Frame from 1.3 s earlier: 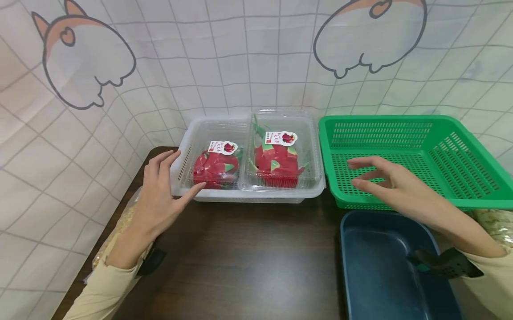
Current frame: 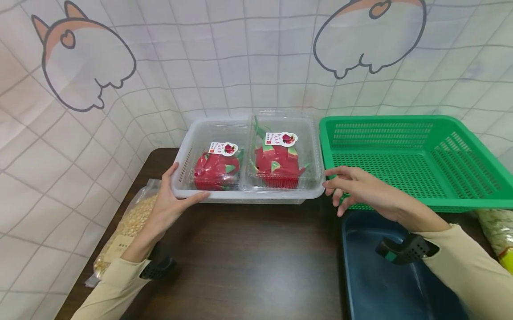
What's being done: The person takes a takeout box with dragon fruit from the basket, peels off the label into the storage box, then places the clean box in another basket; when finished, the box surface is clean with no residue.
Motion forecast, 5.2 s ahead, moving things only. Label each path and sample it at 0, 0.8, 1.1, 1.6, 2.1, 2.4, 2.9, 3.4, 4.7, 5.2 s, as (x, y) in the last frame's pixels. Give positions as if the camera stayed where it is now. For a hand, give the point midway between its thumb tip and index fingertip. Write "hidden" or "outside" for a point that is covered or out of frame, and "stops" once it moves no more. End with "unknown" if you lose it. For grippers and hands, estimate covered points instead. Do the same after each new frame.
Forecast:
clear plastic box with dragon fruit: (280, 156) (279, 153) (279, 153) (279, 150) (276, 148) (277, 148) (277, 149) (286, 139) (296, 251) (283, 256)
white dragon fruit label sticker: (281, 139) (272, 137) (272, 137) (268, 135) (265, 133) (267, 133) (267, 134) (283, 117) (289, 241) (273, 249)
right hand: (320, 178) (313, 169) (312, 167) (305, 161) (299, 148) (296, 145) (298, 142) (322, 132) (348, 202) (327, 207)

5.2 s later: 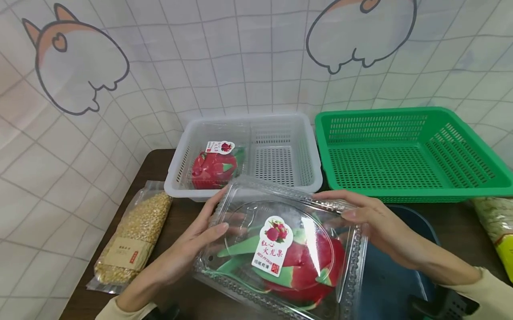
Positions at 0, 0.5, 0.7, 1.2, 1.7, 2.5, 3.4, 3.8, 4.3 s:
clear plastic box with dragon fruit: (282, 252) (275, 254) (267, 255) (263, 258) (263, 253) (265, 246) (266, 243) (267, 243) (270, 242)
white dragon fruit label sticker: (273, 245) (264, 248) (256, 250) (254, 249) (256, 242) (260, 235) (261, 232) stops
left hand: (228, 201) (222, 204) (213, 208) (215, 215) (218, 215) (220, 209) (222, 210) (217, 213) (239, 226)
right hand: (325, 201) (316, 194) (318, 195) (308, 219) (304, 216) (305, 211) (303, 206) (305, 207) (307, 207)

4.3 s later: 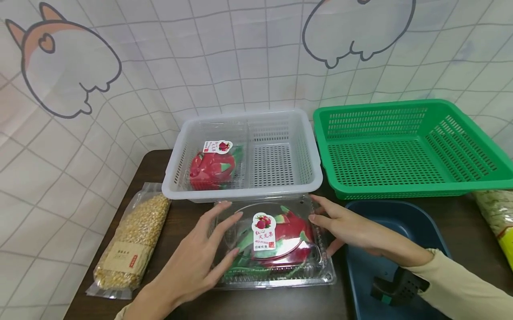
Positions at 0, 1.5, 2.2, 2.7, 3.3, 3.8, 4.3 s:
white dragon fruit label sticker: (264, 231) (263, 233) (262, 235) (262, 236) (288, 240) (312, 244) (374, 222)
right hand: (307, 205) (269, 222) (257, 222) (254, 220) (259, 250) (322, 238) (376, 211)

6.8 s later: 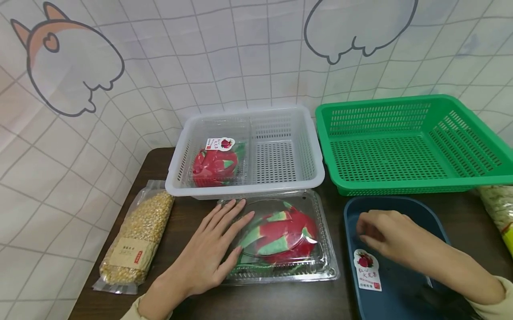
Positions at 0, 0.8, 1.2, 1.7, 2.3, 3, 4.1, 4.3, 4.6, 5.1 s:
clear plastic box with dragon fruit: (274, 236) (274, 236) (275, 237) (274, 237) (272, 237) (272, 249) (288, 215) (292, 220) (285, 219) (298, 236)
right hand: (354, 236) (303, 208) (304, 206) (304, 209) (301, 201) (312, 217) (344, 167) (343, 166) (345, 173) (325, 202)

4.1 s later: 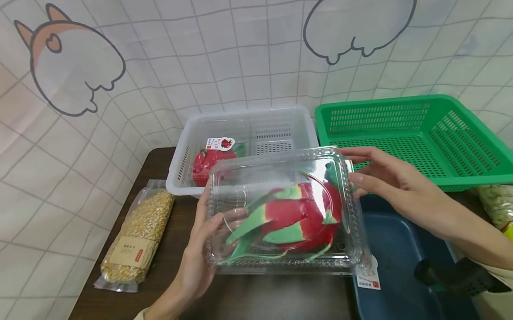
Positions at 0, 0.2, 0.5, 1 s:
clear plastic box with dragon fruit: (287, 213) (291, 219) (284, 218) (297, 235)
left hand: (217, 195) (222, 189) (217, 174) (239, 180)
right hand: (342, 166) (341, 165) (344, 172) (323, 200)

